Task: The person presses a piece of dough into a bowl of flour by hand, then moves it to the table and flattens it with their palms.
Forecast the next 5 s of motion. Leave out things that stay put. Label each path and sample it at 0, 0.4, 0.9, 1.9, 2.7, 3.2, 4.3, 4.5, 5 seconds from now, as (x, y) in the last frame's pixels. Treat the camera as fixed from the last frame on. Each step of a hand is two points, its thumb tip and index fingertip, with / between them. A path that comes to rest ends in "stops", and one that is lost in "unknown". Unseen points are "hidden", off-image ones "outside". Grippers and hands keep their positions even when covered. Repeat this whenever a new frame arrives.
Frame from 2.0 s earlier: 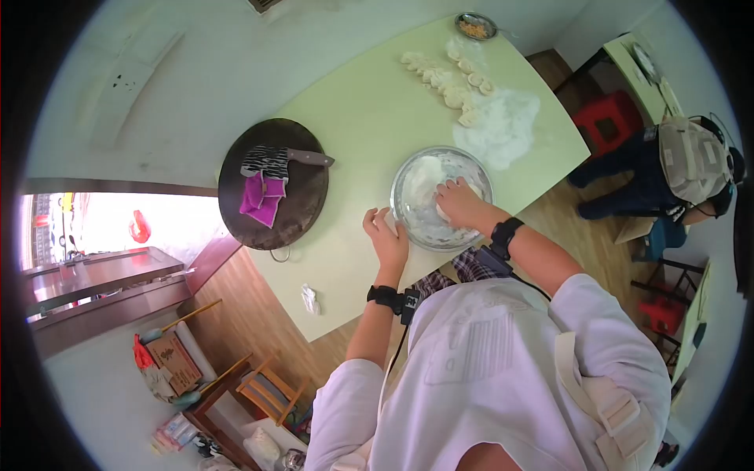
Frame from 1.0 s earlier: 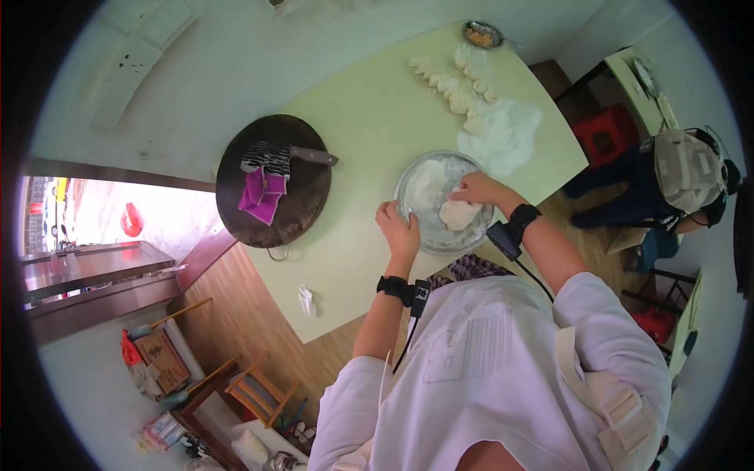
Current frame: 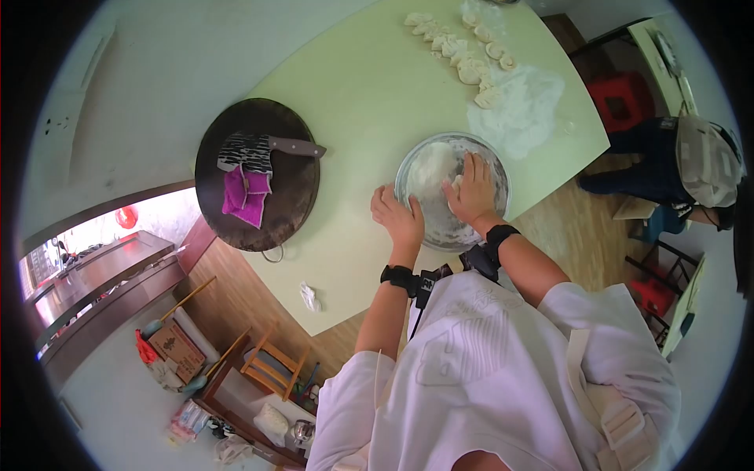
lump of dough: (462, 192) (463, 191) (464, 194) (468, 203) (561, 275) (561, 275) (466, 208) (465, 210) (471, 217)
left hand: (411, 200)/(389, 185) (412, 200)/(393, 184) (414, 202)/(396, 184) (419, 200)/(408, 186) (379, 218)/(372, 203) (413, 226)/(386, 203) (408, 238)/(376, 228) (417, 233)/(386, 221) (427, 225)/(404, 223)
right hand: (447, 182)/(469, 154) (451, 191)/(455, 162) (453, 190)/(451, 165) (469, 194)/(472, 168) (570, 214)/(559, 211) (567, 189)/(564, 202) (470, 212)/(462, 182) (467, 214)/(462, 196) (448, 192)/(460, 184)

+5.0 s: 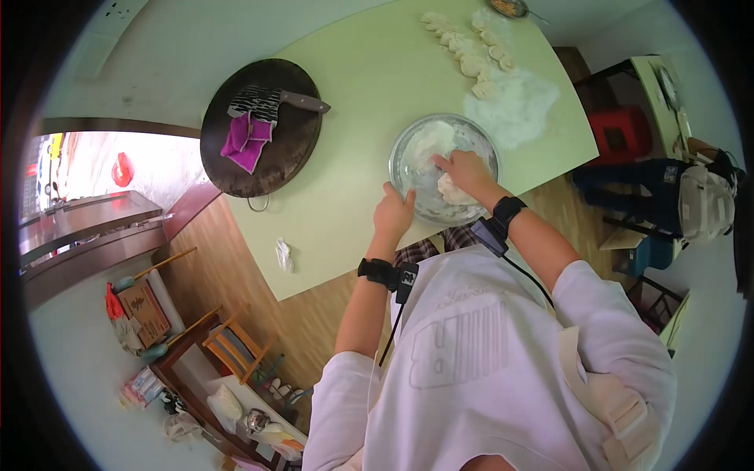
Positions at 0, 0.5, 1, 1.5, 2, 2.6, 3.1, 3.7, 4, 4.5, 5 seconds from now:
lump of dough: (456, 190) (451, 193) (456, 183) (458, 175) (459, 171) (457, 180) (449, 184) (461, 186) (454, 186) stops
left hand: (413, 191)/(391, 190) (407, 183)/(388, 173) (401, 164)/(387, 146) (413, 161)/(398, 138) (413, 160)/(399, 137) (402, 171)/(383, 149) (389, 207)/(382, 202) (401, 195)/(390, 193) (404, 195)/(397, 192) (394, 168)/(380, 160) (402, 162)/(389, 148)
right hand: (437, 164)/(449, 161) (434, 179)/(450, 164) (441, 165)/(455, 153) (444, 164)/(452, 151) (448, 160)/(454, 142) (450, 154)/(457, 143) (439, 196)/(453, 169) (456, 176)/(478, 167) (454, 177)/(472, 171) (451, 172)/(460, 175) (442, 165)/(447, 175)

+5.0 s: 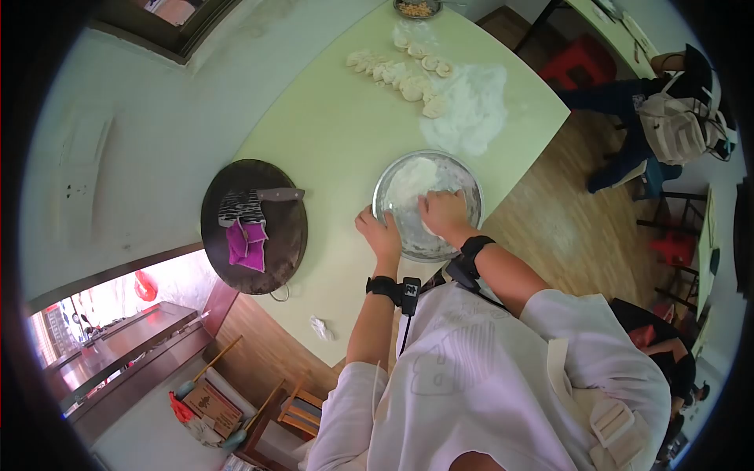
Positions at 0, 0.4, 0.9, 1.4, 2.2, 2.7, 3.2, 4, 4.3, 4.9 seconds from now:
left hand: (387, 213)/(371, 205) (392, 212)/(370, 205) (394, 214)/(369, 207) (384, 218)/(356, 212) (345, 264)/(322, 269) (333, 246)/(315, 253) (346, 260)/(328, 267) (352, 321)/(347, 319) (370, 302)/(368, 298) (387, 288)/(384, 284)
right hand: (424, 201)/(432, 207) (431, 201)/(434, 195) (428, 196)/(430, 191) (427, 196)/(430, 184) (417, 192)/(441, 172) (414, 195)/(431, 169) (417, 193)/(432, 169) (431, 205)/(433, 180) (436, 206)/(434, 199) (444, 207)/(434, 182)

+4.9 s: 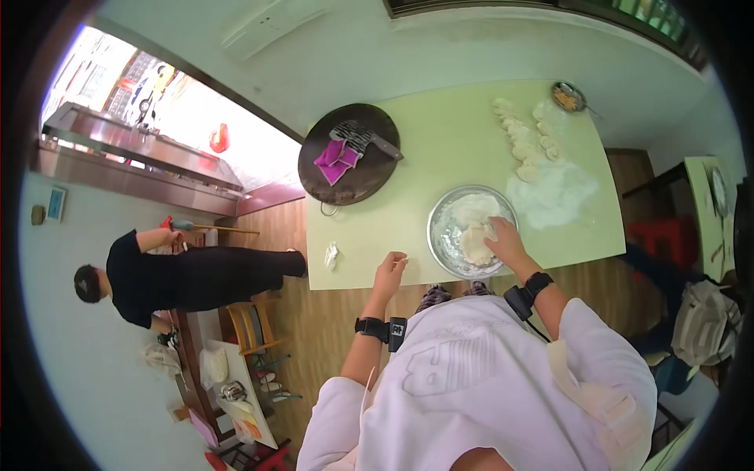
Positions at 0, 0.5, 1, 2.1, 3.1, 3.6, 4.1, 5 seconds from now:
left hand: (404, 259)/(404, 257) (442, 267)/(439, 272) (456, 260)/(452, 270) (390, 248)/(396, 249) (376, 241)/(384, 242) (426, 236)/(426, 246) (475, 234)/(477, 248) (455, 226)/(464, 227)
right hand: (485, 239)/(491, 218) (478, 247)/(490, 224) (477, 250)/(485, 230) (476, 248)/(484, 239) (451, 230)/(470, 243) (511, 219)/(509, 243) (487, 237)/(487, 240) (487, 235)/(484, 248)

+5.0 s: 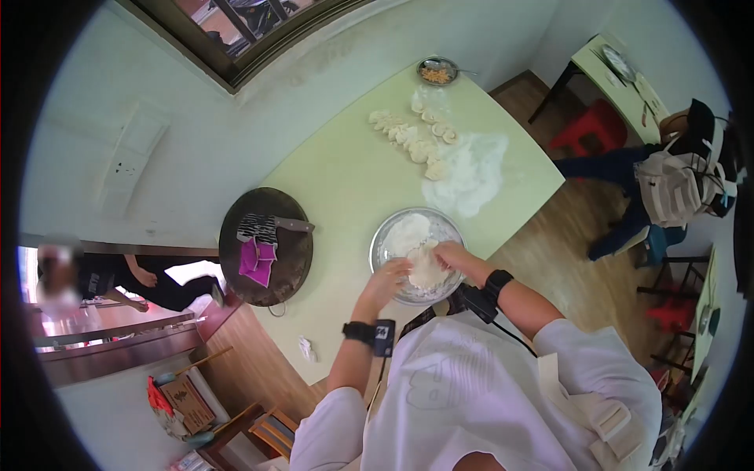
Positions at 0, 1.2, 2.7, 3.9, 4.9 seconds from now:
left hand: (397, 266)/(406, 261) (381, 287)/(384, 283) (349, 322)/(354, 319) (344, 285)/(347, 283) (327, 326)/(331, 323)
right hand: (430, 252)/(434, 264) (423, 266)/(427, 253) (411, 266)/(414, 263) (412, 258)/(415, 253) (428, 275)/(439, 249)

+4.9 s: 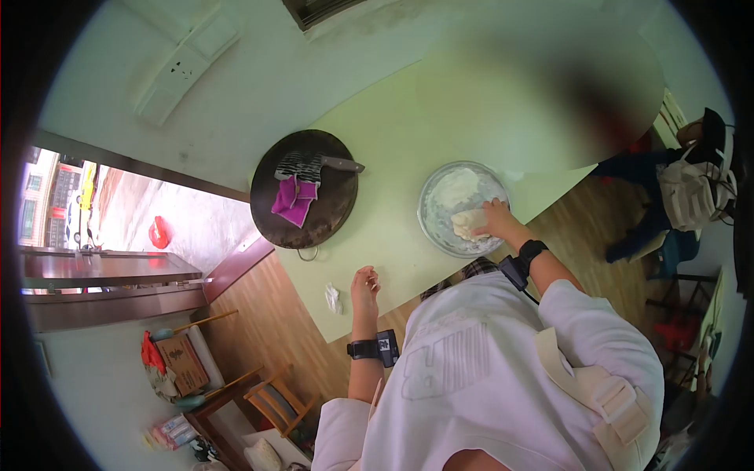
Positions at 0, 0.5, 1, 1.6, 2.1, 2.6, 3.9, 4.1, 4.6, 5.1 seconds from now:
lump of dough: (470, 224) (473, 225) (479, 207) (477, 214) (480, 223) (476, 220) (470, 208) (470, 208) (474, 205) (468, 202)
left hand: (366, 270)/(370, 268) (367, 269)/(372, 267) (365, 276)/(370, 273) (378, 268)/(381, 267) (397, 244)/(401, 245) (392, 233)/(395, 233) (381, 217)/(384, 213) (378, 234)/(380, 232) (361, 259)/(363, 257) (368, 251)/(369, 249)
right hand: (473, 230)/(484, 207) (486, 226)/(492, 212) (478, 191)/(485, 186) (465, 208)/(473, 201) (471, 204)/(478, 209) (478, 220)/(475, 205) (458, 204)/(468, 183) (457, 204)/(470, 181) (459, 185)/(475, 172) (454, 189)/(465, 173)

